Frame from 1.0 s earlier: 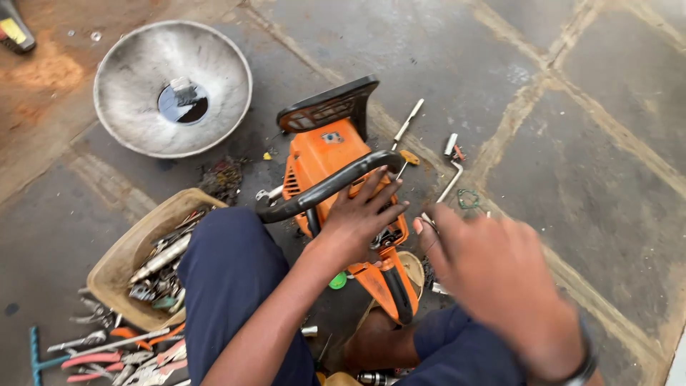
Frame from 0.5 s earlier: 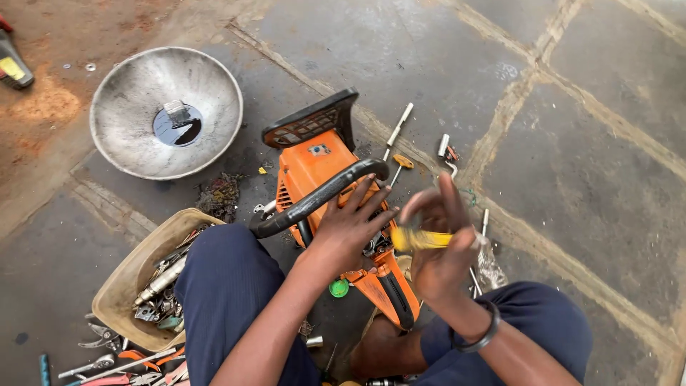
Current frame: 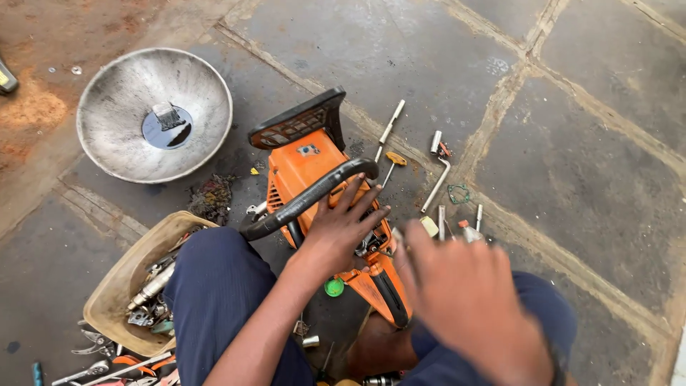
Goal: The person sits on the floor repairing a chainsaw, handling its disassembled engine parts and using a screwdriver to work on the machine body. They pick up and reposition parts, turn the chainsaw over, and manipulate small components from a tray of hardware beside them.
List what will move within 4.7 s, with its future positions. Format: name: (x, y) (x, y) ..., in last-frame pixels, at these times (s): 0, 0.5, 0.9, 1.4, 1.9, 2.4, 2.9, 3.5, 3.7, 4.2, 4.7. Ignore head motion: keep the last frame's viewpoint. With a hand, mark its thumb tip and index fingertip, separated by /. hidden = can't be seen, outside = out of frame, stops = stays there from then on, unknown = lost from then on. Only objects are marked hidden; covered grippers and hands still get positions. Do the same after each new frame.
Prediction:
yellow-handled screwdriver tool: (413, 237) (412, 236) (414, 244) (417, 254) (391, 231) (425, 230) (391, 243) (381, 215) (392, 221) (421, 236) (409, 240)
left hand: (359, 274)/(387, 208) (360, 272)/(388, 208) (361, 271)/(386, 207) (360, 269)/(386, 207) (372, 287)/(380, 202) (428, 309)/(405, 246) (400, 245)/(419, 237) (404, 216)/(406, 211) (426, 216)/(409, 204) (458, 266)/(437, 240) (437, 203)/(433, 208)
right hand: (397, 242)/(408, 216) (422, 233)/(400, 204) (403, 224)/(418, 214) (440, 222)/(396, 199) (381, 240)/(393, 212) (426, 223)/(394, 214) (385, 262)/(381, 229) (373, 281)/(389, 242) (374, 284)/(382, 257) (381, 284)/(382, 266) (374, 290)/(384, 259)

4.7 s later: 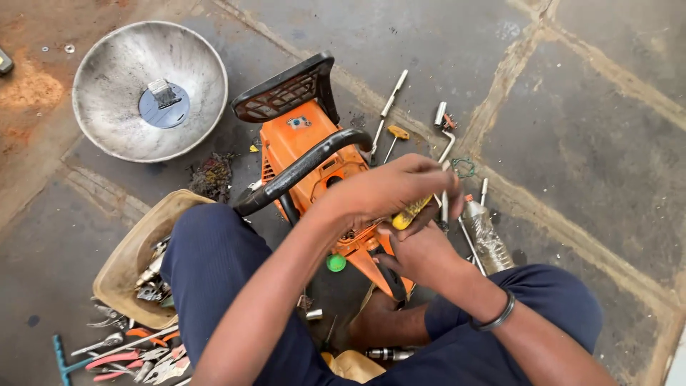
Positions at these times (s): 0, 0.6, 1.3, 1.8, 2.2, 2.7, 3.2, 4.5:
yellow-handled screwdriver tool: (415, 208) (422, 203) (403, 195) (390, 190) (435, 221) (420, 203) (405, 185) (406, 183)
left hand: (444, 167)/(439, 173) (447, 230)/(448, 191) (449, 168)/(452, 146) (378, 200)/(402, 180) (462, 194)/(440, 212) (471, 209)/(450, 209) (397, 179)/(405, 172) (381, 148)/(405, 158)
right hand: (379, 259)/(389, 230) (393, 255)/(379, 233) (374, 257)/(375, 224) (393, 252)/(385, 225) (380, 258)/(389, 209) (382, 259)/(382, 230) (401, 254)/(398, 233) (391, 259)/(389, 230)

